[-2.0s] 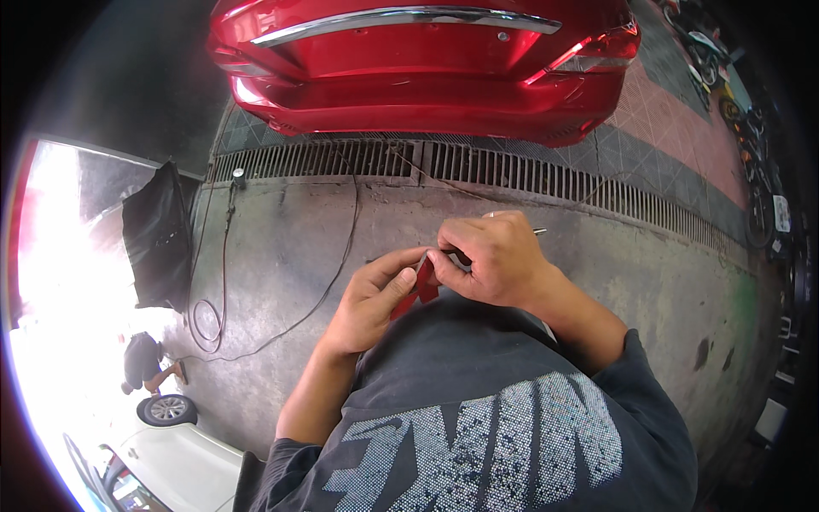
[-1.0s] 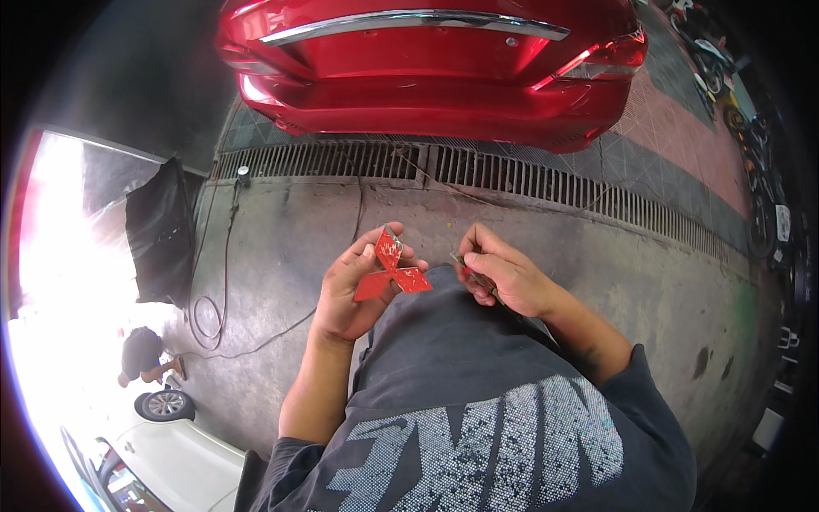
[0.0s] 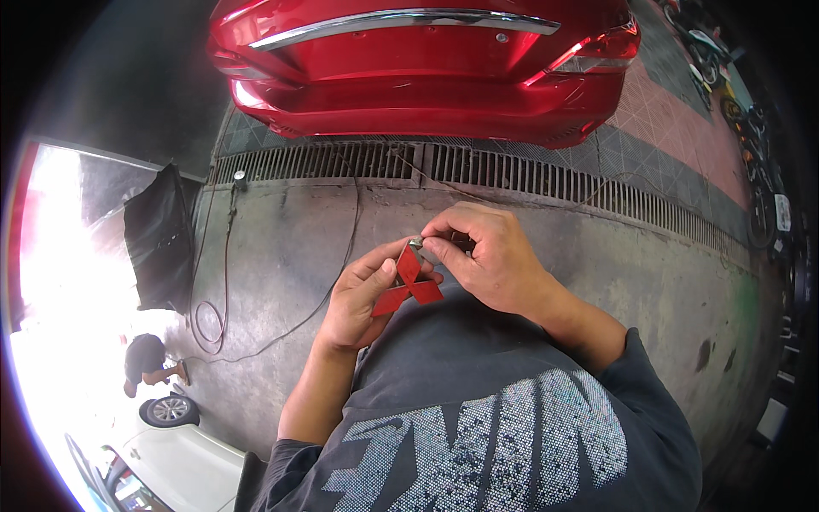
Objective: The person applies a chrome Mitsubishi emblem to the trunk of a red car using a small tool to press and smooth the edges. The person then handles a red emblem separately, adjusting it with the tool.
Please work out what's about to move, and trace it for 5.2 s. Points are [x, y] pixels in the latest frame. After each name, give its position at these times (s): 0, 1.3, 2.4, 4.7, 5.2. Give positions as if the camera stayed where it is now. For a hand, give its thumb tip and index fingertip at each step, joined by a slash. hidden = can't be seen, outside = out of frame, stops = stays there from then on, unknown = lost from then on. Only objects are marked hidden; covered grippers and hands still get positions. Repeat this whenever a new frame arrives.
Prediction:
red-backed Mitsubishi emblem: [408, 285] [408, 286] [405, 290] [335, 249] [342, 249]
thin metal craft knife: [462, 243] [469, 246] [472, 246] [442, 216] [457, 201]
left hand: [388, 261]/[417, 240] [387, 261]/[415, 240] [386, 265]/[411, 247] [305, 238]/[322, 208] [314, 237]/[331, 208]
right hand: [429, 244]/[431, 237] [428, 243]/[428, 238] [423, 261]/[418, 254] [450, 233]/[448, 213] [463, 207]/[460, 198]

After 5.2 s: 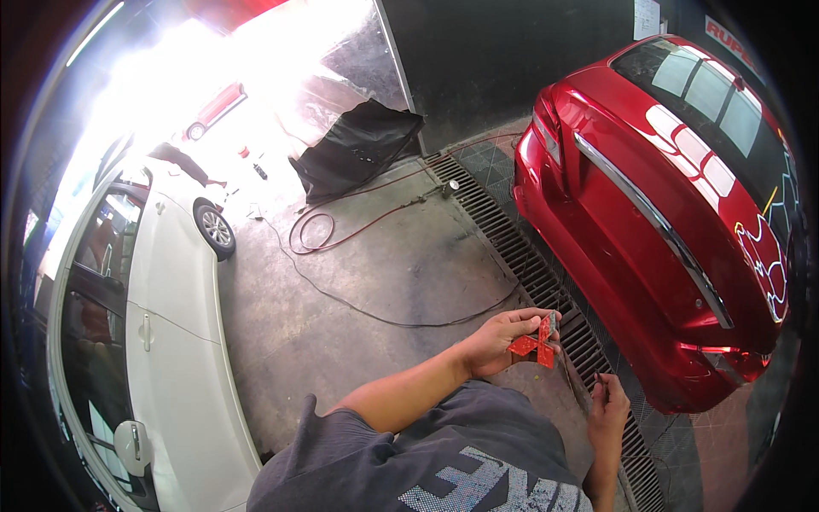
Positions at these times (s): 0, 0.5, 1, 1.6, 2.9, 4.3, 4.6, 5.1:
red-backed Mitsubishi emblem: [539, 343] [548, 360] [547, 376] [549, 375] hidden [549, 368] [547, 374] [539, 370]
thin metal craft knife: [598, 381] [618, 373] [595, 380] [595, 380] [601, 384] [592, 388] [585, 393] [613, 386]
left hand: [537, 319]/[557, 315] [548, 333]/[567, 333] [551, 349]/[569, 352] [552, 348]/[570, 349] unknown
right hand: [597, 388]/[600, 382] [608, 367]/[609, 356] [582, 369]/[586, 363] [582, 367]/[588, 360] [583, 369]/[588, 367] [569, 374]/[579, 373] [562, 377]/[572, 378] [595, 372]/[598, 370]

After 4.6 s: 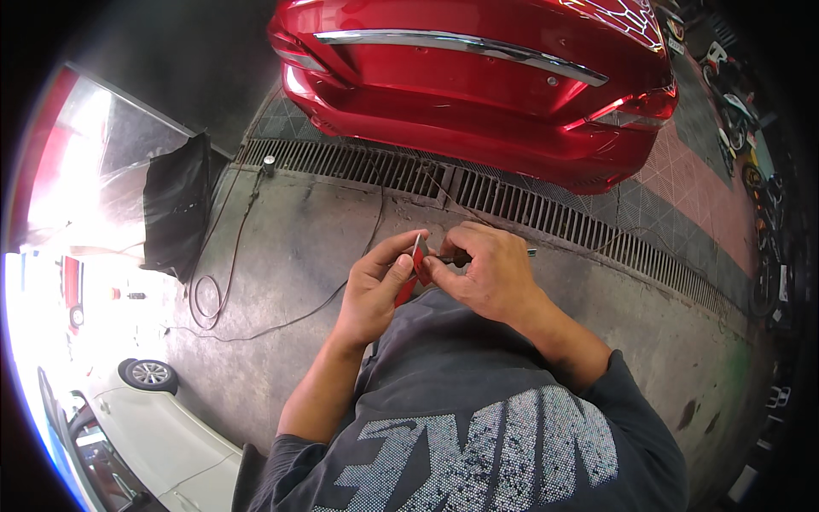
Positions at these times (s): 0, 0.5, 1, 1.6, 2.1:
thin metal craft knife: [473, 257] [502, 226] [499, 233] [466, 260] [475, 259]
small red adhesive tape scrap: hidden [467, 211] [463, 232] hidden hidden
left hand: [407, 256]/[422, 233] [392, 250]/[412, 233] [384, 238]/[409, 220] [389, 237]/[413, 220] [394, 237]/[416, 219]
right hand: [432, 264]/[447, 254] [467, 228]/[470, 224] [486, 242]/[482, 214] [444, 254]/[446, 248] [445, 256]/[446, 250]

